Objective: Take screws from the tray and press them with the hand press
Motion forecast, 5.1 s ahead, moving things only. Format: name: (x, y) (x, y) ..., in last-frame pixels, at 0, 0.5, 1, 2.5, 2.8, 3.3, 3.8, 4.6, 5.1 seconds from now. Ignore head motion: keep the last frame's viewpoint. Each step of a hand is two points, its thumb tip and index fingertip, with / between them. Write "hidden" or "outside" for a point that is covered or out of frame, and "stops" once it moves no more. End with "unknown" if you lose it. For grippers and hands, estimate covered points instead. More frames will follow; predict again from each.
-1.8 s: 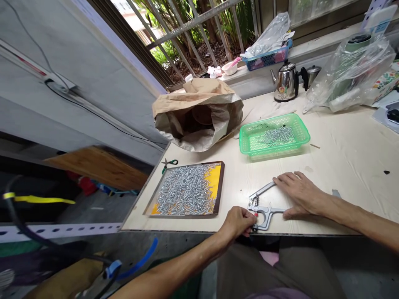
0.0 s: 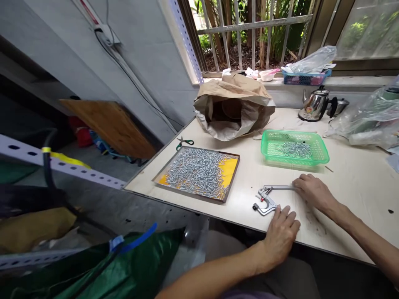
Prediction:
metal hand press pliers: (269, 201) (276, 203) hidden (274, 204) (272, 206) (271, 213) (272, 213) (283, 216) (288, 213)
left hand: (295, 225)/(296, 225) (302, 223)/(308, 215) unknown
right hand: (292, 185)/(290, 188) (264, 191)/(259, 194) (270, 168)/(266, 170) (297, 213)/(290, 218) (292, 213)/(289, 218) (285, 224)/(284, 214) (286, 223)/(280, 189) (295, 228)/(291, 206) (298, 214)/(296, 217)

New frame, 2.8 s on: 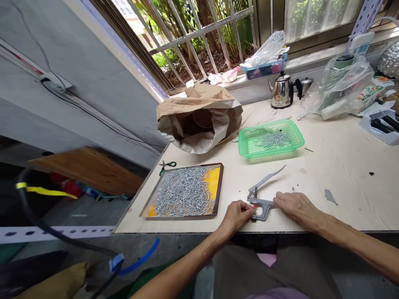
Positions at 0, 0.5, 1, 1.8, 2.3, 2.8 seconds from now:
metal hand press pliers: (262, 203) (263, 210) (264, 210) (275, 209) (279, 205) (263, 206)
left hand: (253, 210)/(252, 218) (256, 220)/(247, 228) (255, 220)/(247, 228) (273, 215)/(276, 190) (277, 208)/(275, 203) (298, 224)/(295, 208)
right hand: (282, 203)/(280, 210) (278, 216)/(276, 206) (279, 215)/(268, 183) (288, 217)/(280, 196) (288, 202)/(287, 206) (275, 181)/(275, 185)

